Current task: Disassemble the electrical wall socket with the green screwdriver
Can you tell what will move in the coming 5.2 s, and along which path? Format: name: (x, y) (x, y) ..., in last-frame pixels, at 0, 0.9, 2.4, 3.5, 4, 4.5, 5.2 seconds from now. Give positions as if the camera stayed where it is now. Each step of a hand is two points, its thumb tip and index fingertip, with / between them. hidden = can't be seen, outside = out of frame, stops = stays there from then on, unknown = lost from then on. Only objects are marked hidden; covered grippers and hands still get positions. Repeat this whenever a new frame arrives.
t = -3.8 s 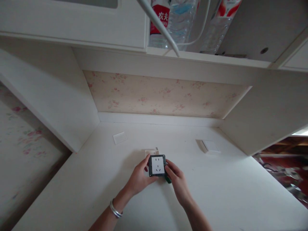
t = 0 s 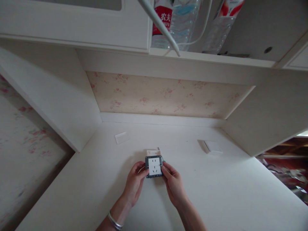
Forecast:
dark-framed white socket module: (154, 166) (153, 167) (154, 167) (155, 169) (153, 169) (147, 169) (144, 170)
left hand: (149, 169)/(146, 164) (145, 169)/(143, 163) (149, 171)/(150, 163) (150, 172)/(152, 166) (144, 170)/(146, 165) (142, 171)/(141, 169) (138, 169)/(138, 171)
right hand: (164, 166)/(161, 162) (162, 168)/(159, 164) (163, 168)/(160, 164) (163, 169)/(160, 166) (161, 169)/(158, 166) (154, 169)/(153, 165) (152, 170)/(151, 166)

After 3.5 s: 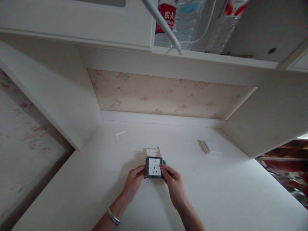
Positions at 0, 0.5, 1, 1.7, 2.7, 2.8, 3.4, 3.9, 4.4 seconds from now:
dark-framed white socket module: (154, 167) (152, 168) (146, 168) (143, 169) (146, 166) (145, 167) (144, 169) (139, 167) (135, 166)
left hand: (149, 171)/(151, 165) (144, 169)/(145, 164) (141, 170)/(141, 167) (137, 167)/(137, 169) (136, 165)/(133, 162) (138, 166)/(135, 162) (146, 170)/(145, 165) (143, 173)/(145, 168) (137, 172)/(137, 168)
right hand: (162, 168)/(159, 165) (161, 168)/(158, 165) (154, 168)/(152, 164) (152, 169)/(150, 165) (153, 170)/(151, 166) (153, 170)/(151, 167) (151, 171)/(149, 168) (148, 172)/(144, 168) (143, 176)/(137, 168)

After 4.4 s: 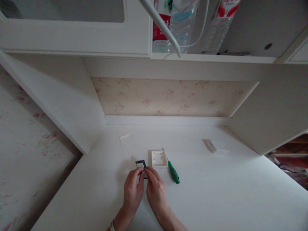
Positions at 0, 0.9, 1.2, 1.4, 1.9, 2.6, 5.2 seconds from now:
dark-framed white socket module: (141, 167) (141, 164) (142, 166) (141, 174) (138, 175) (137, 171) (105, 133)
thin white cover frame: (126, 140) (126, 140) (126, 140) (126, 140) (126, 140) (116, 126) hidden
small metal screw: hidden hidden (126, 156) (115, 148) hidden hidden hidden
left hand: (143, 173)/(143, 169) (140, 169)/(139, 163) (126, 157)/(124, 153) (115, 149)/(114, 147) (119, 143)/(119, 142) (123, 133)/(124, 131) (115, 143)/(116, 139)
right hand: (149, 177)/(143, 169) (148, 168)/(142, 161) (149, 167)/(146, 163) (149, 174)/(146, 171) (143, 184)/(143, 169) (142, 181)/(140, 173) (139, 146)/(136, 141)

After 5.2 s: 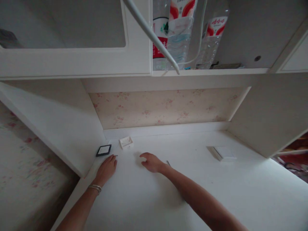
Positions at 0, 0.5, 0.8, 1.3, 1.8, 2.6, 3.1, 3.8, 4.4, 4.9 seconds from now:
white wall switch unit with box: (224, 153) (224, 153) (224, 153) (224, 153) (224, 154) (177, 169) (165, 181) stops
thin white cover frame: hidden hidden hidden hidden hidden (177, 168) (165, 179) (165, 180) (145, 154) (137, 153)
small metal screw: (116, 156) (113, 164) (112, 164) (110, 163) stops
left hand: (116, 161)/(117, 156) (112, 163)/(113, 162) (114, 166)/(116, 164) (118, 164)/(118, 164) (148, 204)/(148, 215) (177, 197)/(165, 171) (161, 194)/(158, 172) (164, 194)/(158, 168) (141, 158)/(144, 158) (135, 155)/(137, 154)
right hand: (143, 163)/(139, 157) (209, 194)/(205, 191) (212, 196)/(208, 194) (229, 168)/(231, 164) (219, 155)/(230, 149) (177, 179)/(182, 161) (166, 196)/(170, 175) (178, 199)/(175, 188) (193, 200)/(190, 194) (188, 204)/(188, 187)

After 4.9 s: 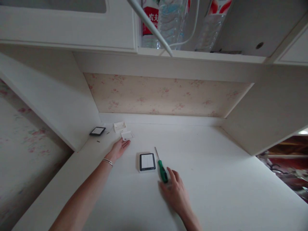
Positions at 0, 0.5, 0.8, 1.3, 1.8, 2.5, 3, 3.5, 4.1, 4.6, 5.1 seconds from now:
green-handled screwdriver: (161, 166) (166, 163) (176, 177) (160, 171) (152, 158) (167, 163) (174, 173) (176, 176) (163, 170) (172, 171) (176, 171)
white wall switch unit with box: (147, 162) (147, 162) (148, 162) (146, 171) stops
left hand: (125, 138)/(127, 137) (142, 157)/(142, 150) (152, 170)/(151, 155) (150, 180)/(150, 163) (150, 179)/(150, 162) (151, 179)/(151, 162) (151, 181)/(151, 163) (150, 180)/(151, 163) (150, 181)/(151, 163) (151, 181)/(152, 163) (152, 180)/(153, 163)
right hand: (164, 182)/(167, 168) (175, 168)/(174, 165) (191, 164)/(187, 164) (185, 155)/(178, 161) (170, 154)/(166, 160) (190, 162)/(184, 166) (193, 171)/(187, 173) (193, 173)/(188, 175) (176, 159)/(173, 164) (191, 166)/(185, 169) (191, 167)/(186, 170)

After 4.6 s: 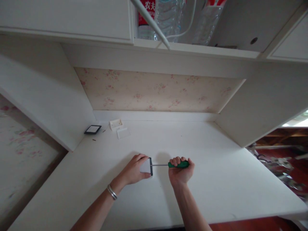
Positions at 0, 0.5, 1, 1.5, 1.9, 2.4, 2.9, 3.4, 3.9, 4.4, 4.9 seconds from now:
green-handled screwdriver: (172, 165) (172, 166) (172, 166) (173, 169) (174, 167) (170, 163) (173, 169) (172, 167) (170, 164) (161, 165) (160, 165)
small white switch rocker: hidden hidden hidden hidden hidden hidden hidden (147, 162) (126, 148) (125, 144) (125, 144)
left hand: (150, 176)/(151, 158) (151, 176)/(152, 159) (150, 175)/(152, 159) (150, 174)/(152, 160) (150, 176)/(153, 161) (149, 176)/(152, 159) (150, 177)/(152, 160) (150, 172)/(149, 156) (128, 150)/(126, 145) (124, 145)/(124, 143) (140, 177)/(143, 158)
right hand: (188, 159)/(183, 163) (189, 161)/(183, 164) (188, 162)/(183, 165) (189, 166)/(184, 168) (190, 163)/(186, 166) (183, 156)/(179, 160) (191, 166)/(185, 168) (192, 163)/(186, 165) (190, 159)/(183, 161) (167, 158)/(168, 161) (166, 161)/(168, 162)

